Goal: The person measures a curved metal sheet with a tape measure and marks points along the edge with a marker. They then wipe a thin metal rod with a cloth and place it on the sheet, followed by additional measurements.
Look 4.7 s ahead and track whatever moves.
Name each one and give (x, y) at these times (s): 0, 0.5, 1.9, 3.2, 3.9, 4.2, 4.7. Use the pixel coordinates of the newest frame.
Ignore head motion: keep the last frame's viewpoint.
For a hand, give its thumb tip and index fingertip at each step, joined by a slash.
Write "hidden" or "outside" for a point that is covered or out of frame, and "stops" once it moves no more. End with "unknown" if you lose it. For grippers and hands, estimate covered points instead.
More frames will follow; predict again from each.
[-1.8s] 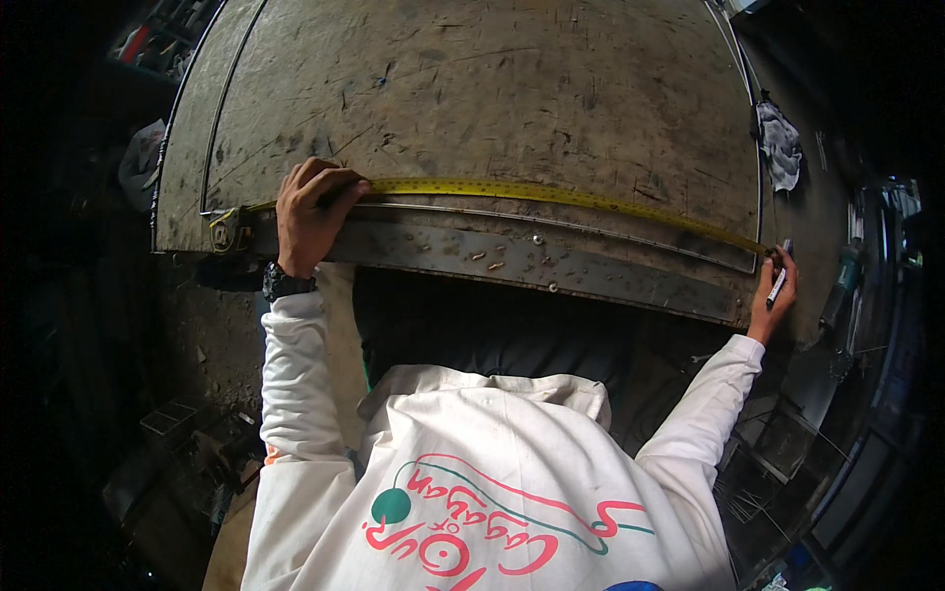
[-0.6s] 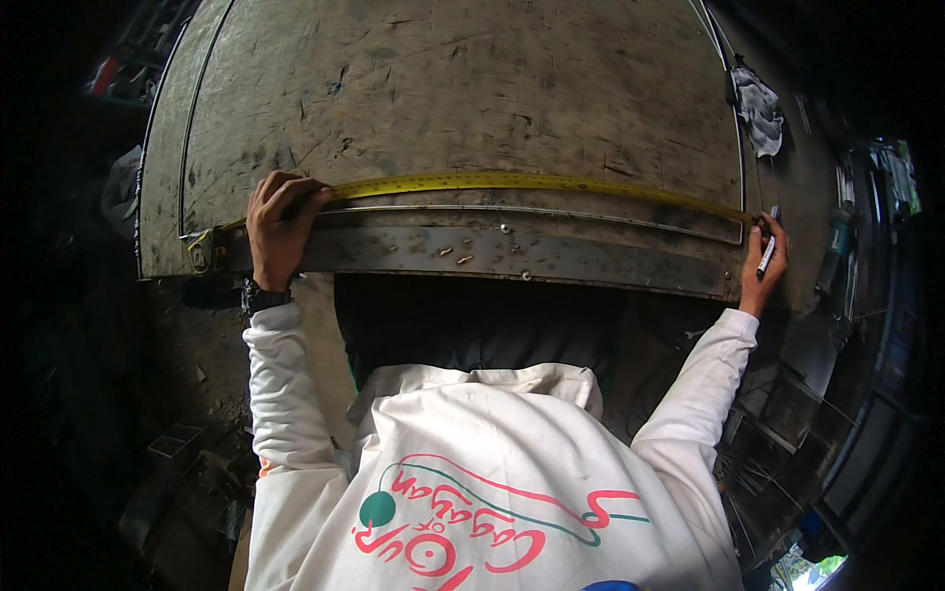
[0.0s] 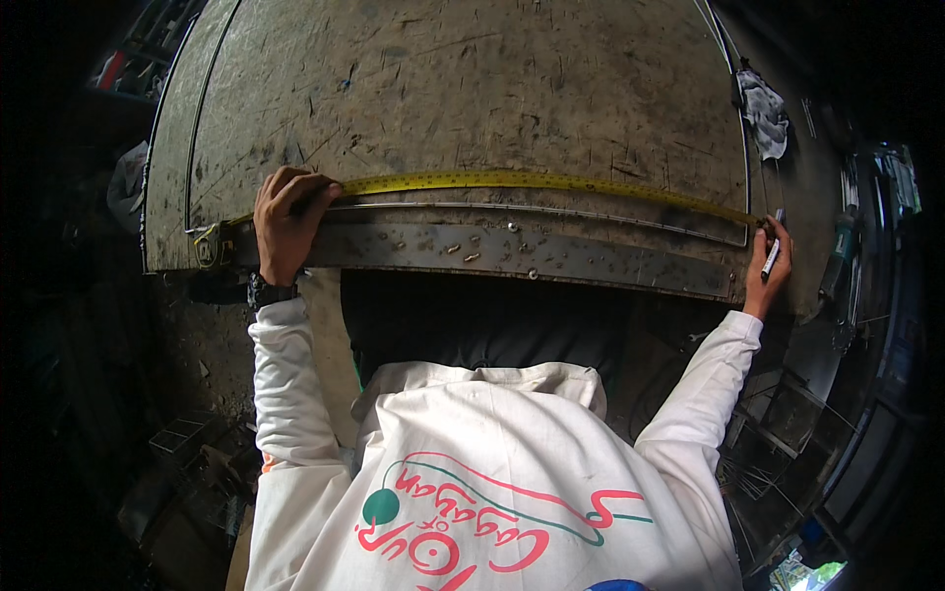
left hand: (332, 190)/(326, 182) (330, 190)/(322, 178) (488, 237)/(465, 219) (470, 232)/(446, 214) (467, 224)/(435, 212) stops

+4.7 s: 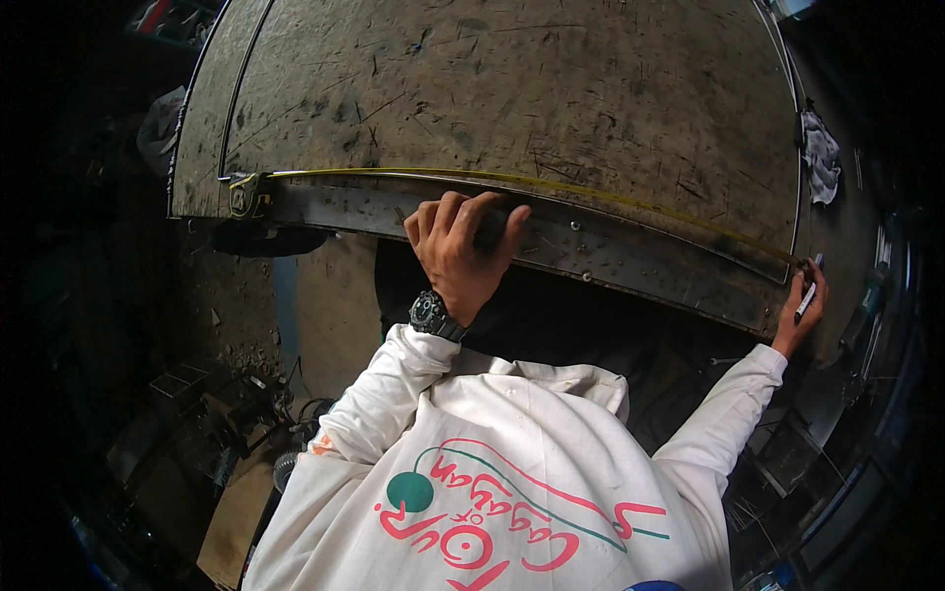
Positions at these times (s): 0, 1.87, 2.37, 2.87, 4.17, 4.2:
white marker pen: (808, 295) (808, 291) (804, 289) (804, 292) (749, 278) (749, 282)
right hand: (802, 272)/(810, 259) (800, 270)/(808, 257) (799, 268)/(807, 255) (797, 267)/(805, 255) (736, 238)/(744, 223) (736, 243)/(744, 228)

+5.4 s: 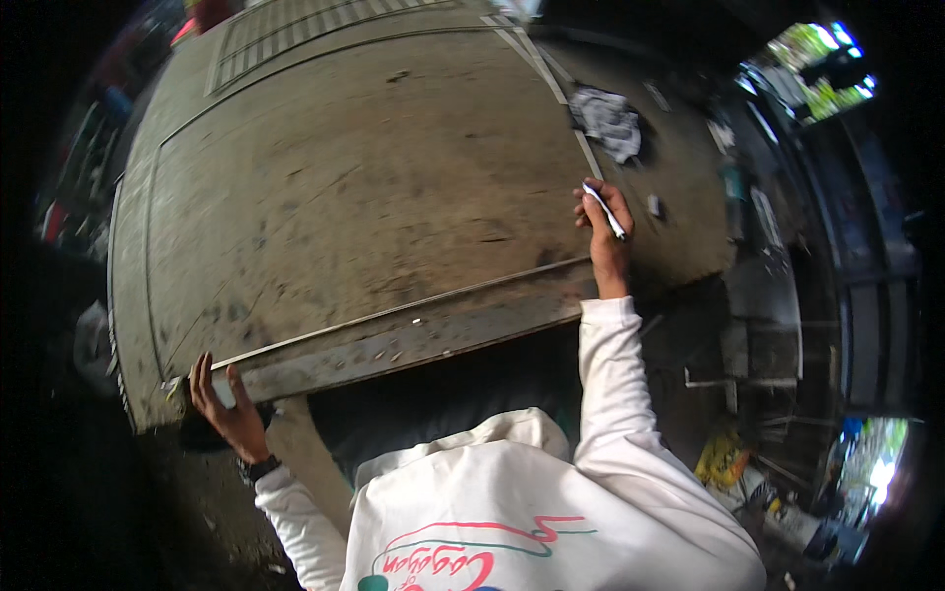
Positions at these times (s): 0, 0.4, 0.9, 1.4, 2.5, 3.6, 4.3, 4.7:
white marker pen: (605, 211) (683, 242) (681, 196) (673, 148) (670, 156) (655, 166) stops
grey and black cloth rag: (607, 123) (607, 123) (607, 123) (607, 123) (607, 123) (525, 236) (398, 262) (558, 240)
thin metal rod bent into a rectangular frame: (399, 309) (399, 309) (399, 309) (399, 309) (399, 309) (403, 303) (379, 310) (402, 310)
left hand: (226, 369)/(204, 355) (236, 364)/(222, 353) (238, 363)/(225, 354) (236, 366)/(225, 359) (239, 370)/(225, 360) (288, 342)/(282, 331) (290, 343)/(289, 337) (288, 345)/(286, 340)
right hand: (596, 195)/(595, 185) (673, 224)/(672, 228) (668, 180)/(666, 189) (656, 139)/(662, 158) (656, 154)/(659, 154) (508, 287)/(509, 262) (369, 319)/(376, 310) (541, 279)/(544, 272)

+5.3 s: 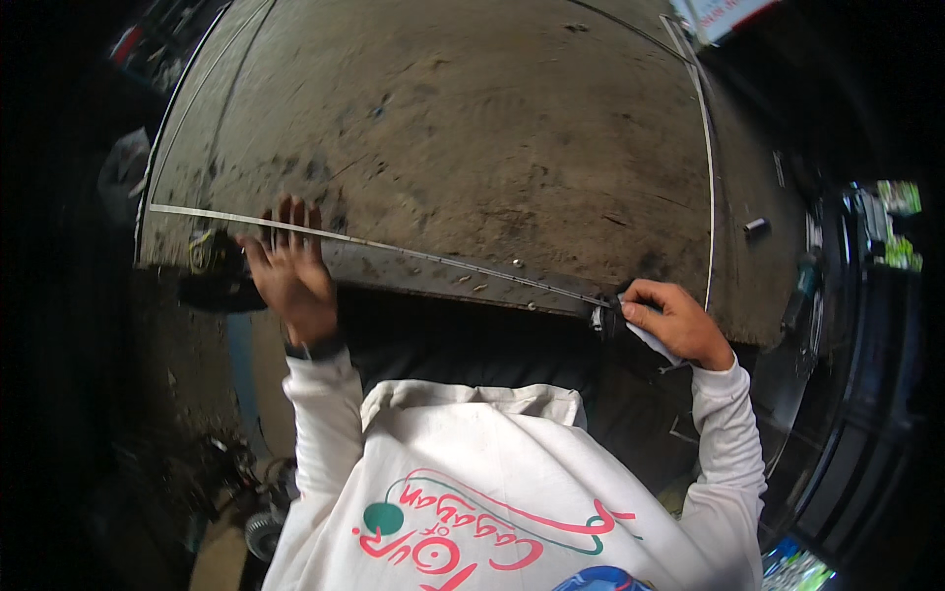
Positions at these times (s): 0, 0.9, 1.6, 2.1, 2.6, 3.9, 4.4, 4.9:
grey and black cloth rag: (632, 321) (597, 376) (468, 346) (388, 319) (532, 387) (368, 283) (535, 431) (437, 341)
thin metal rod bent into a rectangular frame: (436, 259) (423, 291) (389, 277) (373, 264) (415, 286) (343, 232) (384, 270) (373, 252)
left hand: (245, 234)/(267, 209) (242, 233)/(260, 236) (246, 235)/(267, 237) (252, 229)/(273, 231) (244, 214)/(259, 212) (221, 160)/(233, 161) (211, 147)/(221, 153) (221, 179)/(237, 179)
right hand: (624, 309)/(626, 309) (589, 352)/(591, 355) (448, 303)/(465, 315) (372, 272)/(395, 281) (533, 350)/(547, 360) (348, 244)/(376, 264) (520, 376)/(540, 397) (416, 290)/(445, 307)

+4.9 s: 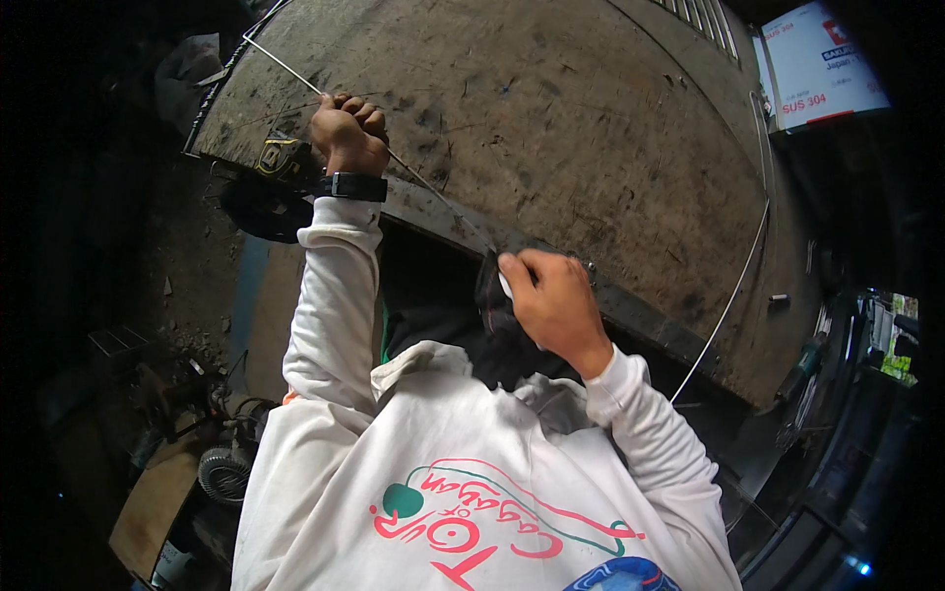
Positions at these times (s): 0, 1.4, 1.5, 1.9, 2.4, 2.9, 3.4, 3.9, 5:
grey and black cloth rag: (505, 313) (540, 348) (536, 348) (555, 355) (565, 362) (592, 363) (596, 349) (566, 370) (533, 310)
thin metal rod bent into a rectangular frame: (458, 214) (494, 263) (491, 264) (495, 261) (498, 255) (515, 261) (506, 254) (499, 261) (494, 239)
left hand: (318, 94)/(337, 99) (371, 146)/(389, 159) (369, 147)/(387, 159) (365, 137)/(378, 157) (365, 127)/(378, 147) (368, 122)/(380, 146) (372, 129)/(386, 152) (376, 131)/(381, 161) (386, 143)/(402, 167)
right hand: (504, 260)/(519, 284) (536, 303)/(531, 315) (533, 305)/(528, 313) (544, 303)/(534, 320) (566, 330)/(571, 328) (586, 340)/(586, 336) (568, 319)/(572, 319) (557, 314)/(551, 333) (528, 277)/(533, 290)

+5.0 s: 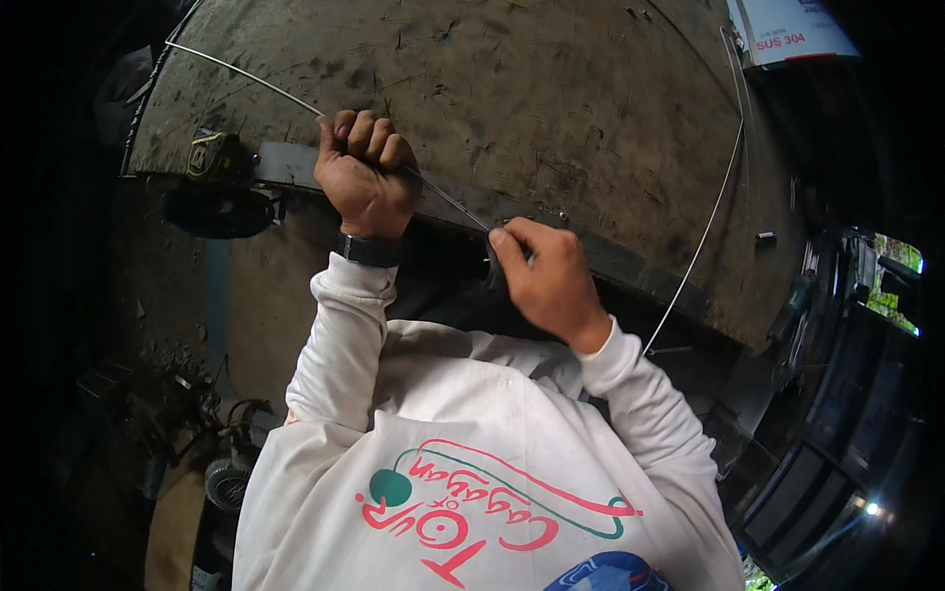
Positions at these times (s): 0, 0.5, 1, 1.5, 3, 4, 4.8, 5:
grey and black cloth rag: (505, 273) (503, 264) (478, 252) (480, 251) (590, 320) (562, 349) (568, 361) (579, 365)
thin metal rod bent into a rectangular frame: (450, 199) (444, 199) (434, 192) (435, 183) (480, 233) stops
left hand: (318, 113)/(338, 135) (319, 118)/(342, 141) (326, 122)/(352, 150) (330, 115)/(354, 142) (307, 90)/(304, 124) (309, 96)/(311, 129) stops
right hand: (495, 238)/(502, 251) (482, 229)/(493, 245) (465, 212)/(478, 230) (469, 210)/(484, 229) (596, 325)/(594, 317) (572, 328)/(570, 326) (576, 324)/(568, 335) (572, 318)/(563, 332)

